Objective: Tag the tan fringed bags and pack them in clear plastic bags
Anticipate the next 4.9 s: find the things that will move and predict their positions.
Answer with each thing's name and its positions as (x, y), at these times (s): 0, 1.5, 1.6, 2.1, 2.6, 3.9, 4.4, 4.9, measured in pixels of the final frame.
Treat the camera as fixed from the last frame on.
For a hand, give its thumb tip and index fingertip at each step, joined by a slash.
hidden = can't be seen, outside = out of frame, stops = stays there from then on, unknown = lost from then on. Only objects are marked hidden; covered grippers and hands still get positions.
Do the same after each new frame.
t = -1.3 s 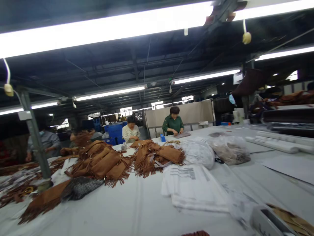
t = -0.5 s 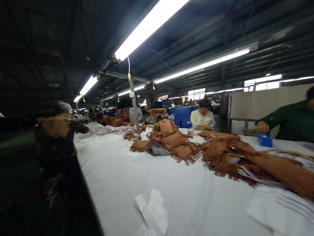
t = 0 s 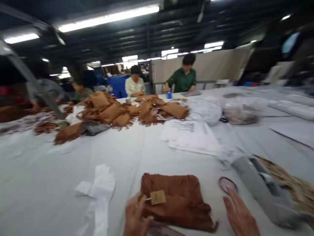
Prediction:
large clear plastic bag with printed text: (190, 136) (191, 136) (191, 135) (192, 136) (191, 136) hidden hidden (169, 148)
left hand: (151, 214)/(145, 200) (185, 135)/(181, 138) (184, 133)/(181, 137) (184, 134)/(181, 137) (184, 135)/(182, 138) unknown
right hand: (229, 203)/(229, 189) (194, 131)/(195, 132) (193, 130)/(195, 132) (197, 140)/(197, 142) (196, 132)/(196, 136) unknown

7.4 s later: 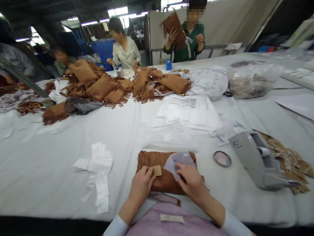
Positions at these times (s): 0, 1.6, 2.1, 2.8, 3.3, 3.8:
small translucent plastic pouch: (178, 164) (154, 172) stops
left hand: (155, 175)/(155, 168) (146, 149)/(144, 139) (145, 137)/(146, 132) (140, 154)/(139, 155) stops
right hand: (182, 174)/(179, 174) (194, 149)/(196, 143) unknown

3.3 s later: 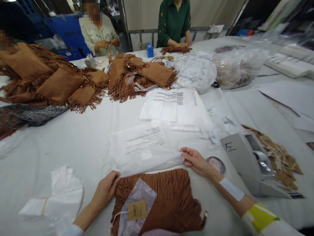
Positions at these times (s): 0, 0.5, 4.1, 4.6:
large clear plastic bag with printed text: (145, 149) (150, 154) (156, 192) (150, 173)
left hand: (119, 178)/(120, 177) (116, 182)/(117, 182) (112, 223)/(111, 226) (110, 190)/(110, 190)
right hand: (181, 153)/(181, 152) (187, 172)/(186, 173) (200, 214)/(196, 210) (192, 186)/(188, 181)

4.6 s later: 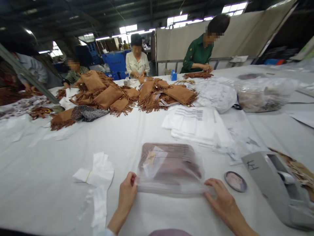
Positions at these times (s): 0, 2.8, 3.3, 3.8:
tan fringed bag with hang tag: (169, 165) hidden (153, 186) (178, 203)
large clear plastic bag with printed text: (170, 167) (166, 179) (165, 182) (170, 198)
left hand: (137, 174)/(137, 175) (125, 188)/(125, 185) (129, 204)/(129, 193) (134, 218)/(144, 215)

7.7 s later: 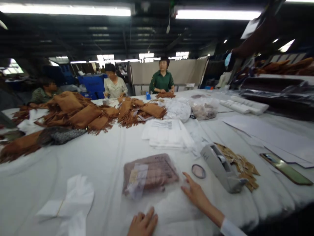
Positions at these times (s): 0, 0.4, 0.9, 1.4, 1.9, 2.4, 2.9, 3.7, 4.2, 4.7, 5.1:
large clear plastic bag with printed text: (153, 185) (153, 185) (153, 185) (148, 200) (149, 186) (149, 190) (147, 187) (151, 192) (152, 192) (149, 191) (150, 194)
left hand: outside/(155, 227) (122, 213)/(115, 202) (102, 230)/(109, 209) outside/(124, 234) (116, 202)/(117, 212) (112, 208)/(114, 210) (110, 210)/(112, 211) stops
right hand: (184, 187)/(182, 174) (190, 201)/(188, 189) (199, 205)/(189, 191) (193, 222)/(181, 215) (181, 182)/(181, 188) (182, 184)/(183, 188) (168, 217)/(169, 206) (188, 205)/(185, 200) (184, 184)/(186, 193) (173, 211)/(177, 205) (182, 219)/(180, 212)

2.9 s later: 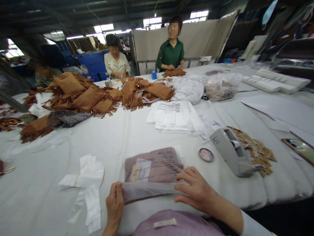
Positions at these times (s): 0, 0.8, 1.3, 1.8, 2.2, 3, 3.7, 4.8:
large clear plastic bag with printed text: (152, 176) (157, 179) (158, 178) (154, 177) (155, 180) (160, 179) (160, 177) (163, 178)
left hand: (119, 184)/(122, 184) (119, 185)/(121, 185) (119, 183)/(121, 185) (119, 184)/(120, 184) (119, 184)/(121, 185) (121, 184)/(121, 184) (121, 184)/(123, 183) (143, 190)/(145, 182)
right hand: (174, 197)/(175, 188) (194, 187)/(192, 182) (192, 167)/(193, 175) (178, 190)/(183, 186) (188, 197)/(185, 192) (198, 182)/(202, 187) (208, 208)/(199, 169) (190, 180)/(194, 189)

